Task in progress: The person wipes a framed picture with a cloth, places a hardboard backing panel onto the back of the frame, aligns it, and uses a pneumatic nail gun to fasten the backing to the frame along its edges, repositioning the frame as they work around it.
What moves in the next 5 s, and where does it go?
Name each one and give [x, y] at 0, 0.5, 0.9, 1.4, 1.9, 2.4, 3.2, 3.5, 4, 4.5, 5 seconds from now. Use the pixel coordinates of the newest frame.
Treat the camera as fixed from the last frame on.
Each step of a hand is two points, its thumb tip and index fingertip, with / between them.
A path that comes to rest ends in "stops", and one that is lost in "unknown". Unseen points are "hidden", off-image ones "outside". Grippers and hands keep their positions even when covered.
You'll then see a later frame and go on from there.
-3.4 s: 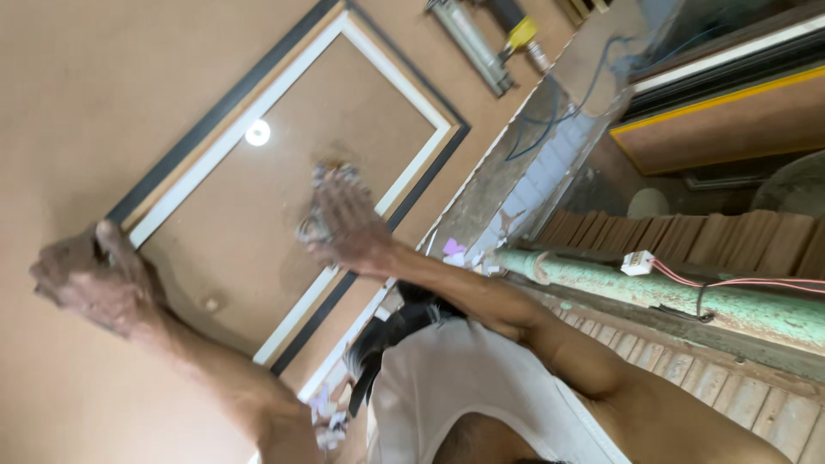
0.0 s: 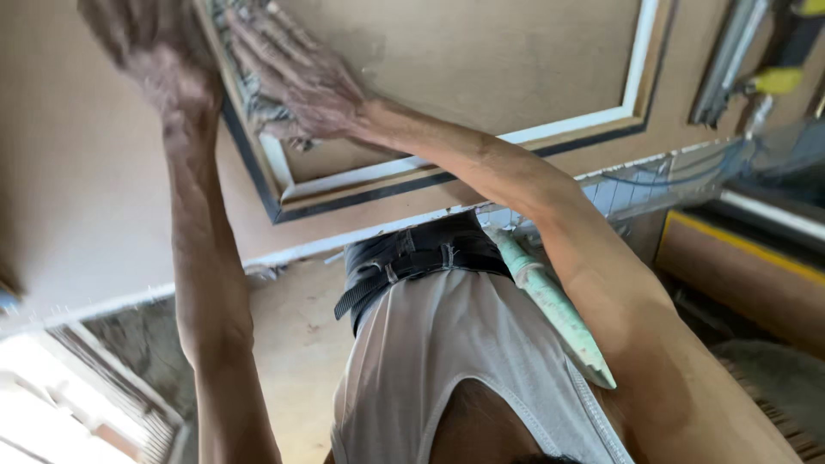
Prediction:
plaid cloth: [262, 84] [550, 82] [336, 80] [215, 64] outside stops
glazed picture frame with white mat: hidden [415, 58] [436, 45] [436, 45] [424, 48] [464, 55] [483, 42] stops
right hand: [272, 130]/[262, 45] [515, 75]/[584, 51] [347, 37]/[335, 3] [581, 26]/[569, 11] outside outside outside unknown

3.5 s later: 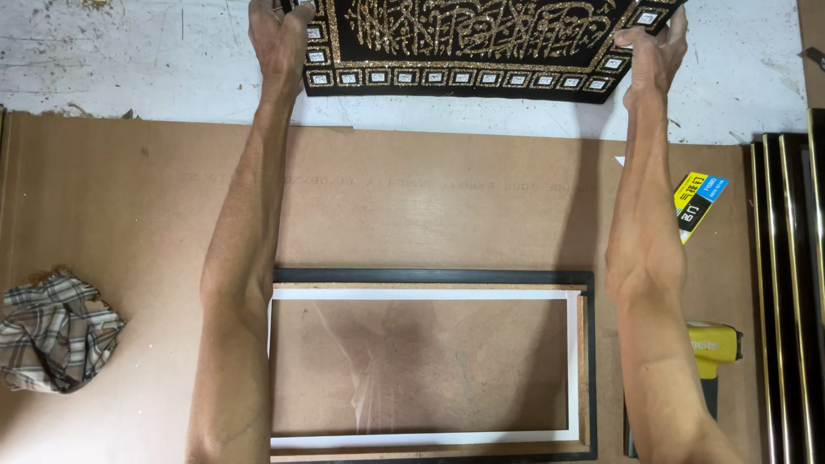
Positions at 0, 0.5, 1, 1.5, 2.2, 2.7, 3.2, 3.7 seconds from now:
hardboard backing panel with calligraphy front: [474, 28] [486, 137] [460, 252] [423, 350] [413, 374] [409, 370] [402, 373] [406, 395]
left hand: [312, 5]/outside [261, 126]/[238, 86] [204, 219]/[252, 195] [249, 366]/[245, 324] [259, 396]/[243, 372] [267, 389]/[245, 365] [256, 389]/[234, 364] [257, 388]/[241, 367]
right hand: [618, 37]/outside [711, 149]/[743, 99] [733, 233]/[657, 206] [608, 349]/[618, 305] [566, 393]/[591, 361] [568, 389]/[593, 356] [567, 398]/[591, 364] [577, 396]/[595, 359]

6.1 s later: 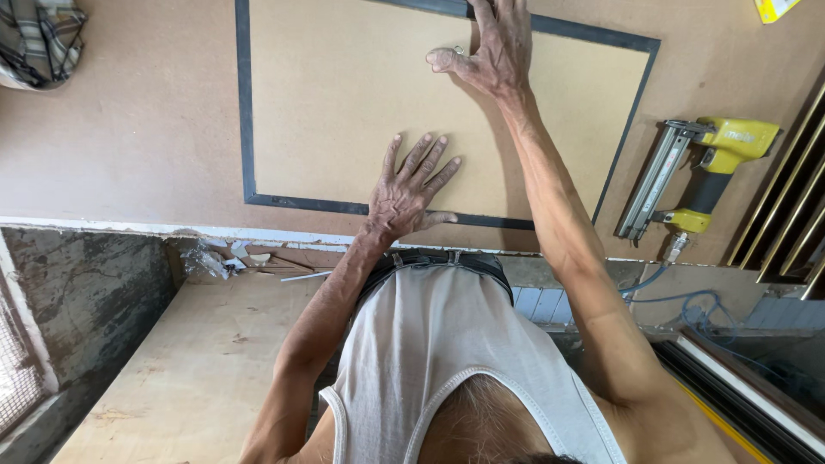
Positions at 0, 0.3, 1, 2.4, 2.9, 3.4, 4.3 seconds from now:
glazed picture frame with white mat: [436, 113] [436, 113] [422, 113] [407, 149] [406, 154] [406, 154] [410, 142]
hardboard backing panel with calligraphy front: [436, 113] [434, 112] [402, 113] [401, 150] [406, 154] [406, 154] [410, 142]
yellow pneumatic nail gun: [703, 170] [703, 170] [703, 170] [645, 254] [631, 257] [670, 190] [699, 171]
left hand: [454, 225]/[459, 158] [457, 222]/[460, 150] [552, 101]/[538, 48] [605, 129]/[588, 132] [610, 130]/[596, 133] [602, 110]/[627, 102] [608, 102]/[630, 89]
right hand: [427, 63]/outside [426, 63]/outside [547, 239]/[584, 215] [642, 292]/[652, 256] [633, 293]/[642, 259] [667, 233]/[678, 204] [676, 224]/[684, 191]

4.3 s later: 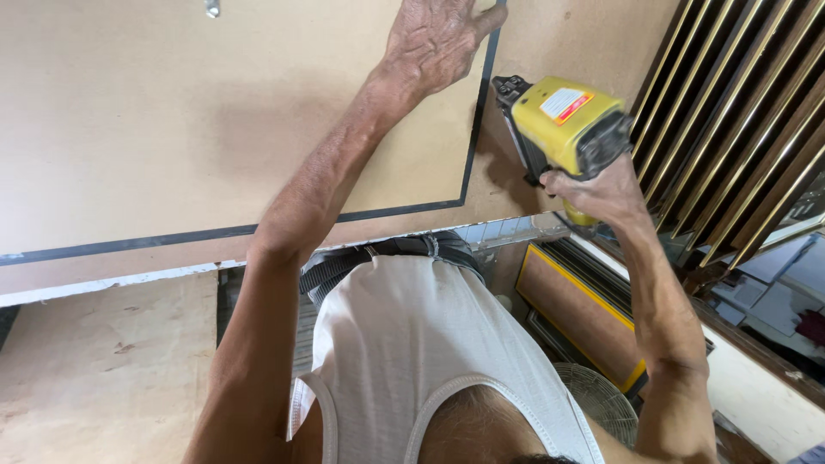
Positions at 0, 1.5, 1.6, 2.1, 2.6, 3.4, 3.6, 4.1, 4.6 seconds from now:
glazed picture frame with white mat: [226, 103] [240, 97] [236, 91] [214, 88] [161, 77] [109, 81] [114, 92] [95, 74] [69, 81]
hardboard backing panel with calligraphy front: [226, 103] [240, 97] [236, 91] [214, 88] [161, 77] [109, 81] [106, 102] [87, 97] [7, 33]
yellow pneumatic nail gun: [565, 135] [427, 58] [379, 35] [311, 1] outside outside outside outside outside
left hand: [470, 29]/[494, 9] outside outside outside outside outside outside [5, 94]/outside [35, 200]/outside
right hand: [550, 180]/[557, 140] [432, 126]/[433, 85] [393, 111]/[393, 70] [343, 90]/[342, 43] [138, 72]/[126, 13] outside outside outside [7, 245]/outside

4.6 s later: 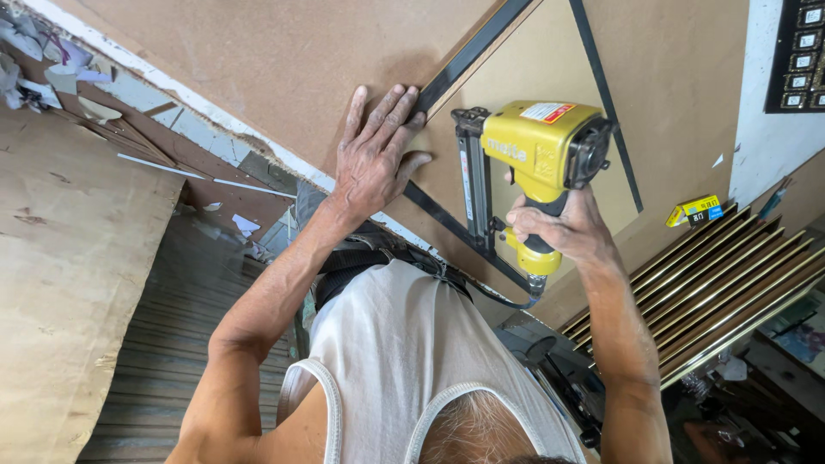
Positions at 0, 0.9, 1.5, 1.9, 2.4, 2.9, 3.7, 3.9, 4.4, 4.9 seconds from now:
glazed picture frame with white mat: [522, 135] [530, 176] [540, 188] [534, 186] [503, 194] [489, 193] [488, 193] [479, 187] [466, 185] [465, 186]
hardboard backing panel with calligraphy front: [522, 97] [531, 164] [540, 188] [534, 186] [503, 194] [489, 193] [488, 193] [479, 187] [466, 185] [465, 186]
yellow pneumatic nail gun: [531, 168] [517, 245] [507, 264] [503, 261] [480, 323] [529, 316] [551, 324] [567, 342] [563, 343] [570, 344]
left hand: [430, 159]/[422, 115] [431, 211]/[428, 116] [420, 192]/[458, 158] [424, 195]/[460, 158] [455, 238]/[530, 219] [455, 239]/[526, 221] [456, 240]/[528, 225] [474, 260]/[537, 237] [492, 269]/[541, 254] [496, 273]/[543, 255]
right hand: [517, 218]/[517, 171] [498, 280]/[497, 245] [483, 293]/[484, 259] [476, 294]/[481, 263] [466, 349]/[471, 334] [498, 339]/[502, 319] [518, 345]/[524, 323] [533, 356]/[540, 336] [530, 354]/[538, 335] [537, 354]/[543, 334]

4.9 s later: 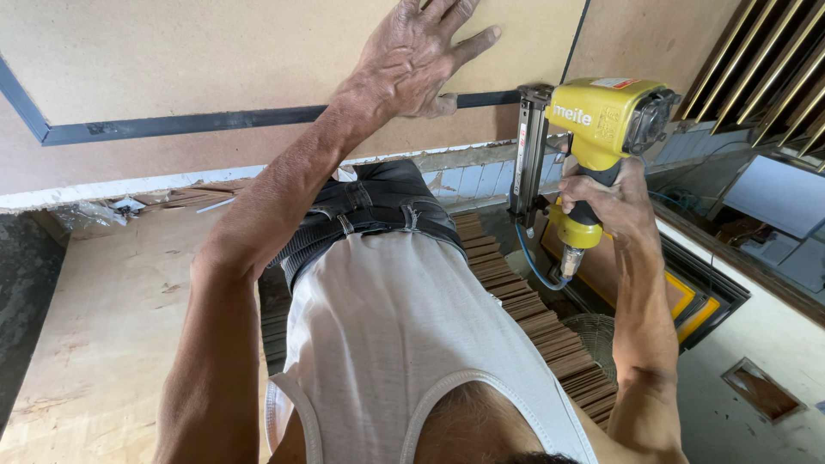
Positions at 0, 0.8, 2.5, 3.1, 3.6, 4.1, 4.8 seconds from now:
glazed picture frame with white mat: [290, 36] [276, 13] [657, 45] outside outside outside hidden
hardboard backing panel with calligraphy front: [290, 36] [276, 13] [681, 50] outside outside outside hidden
yellow pneumatic nail gun: [596, 144] [645, 97] hidden outside stops
left hand: [453, 108]/[491, 29] [449, 103]/[487, 25] [503, 22]/outside outside [579, 37]/[577, 27] [552, 55]/[547, 46] outside
right hand: [563, 186]/[563, 150] [623, 133]/[626, 101] [619, 259]/[622, 248] outside outside outside [249, 21]/outside

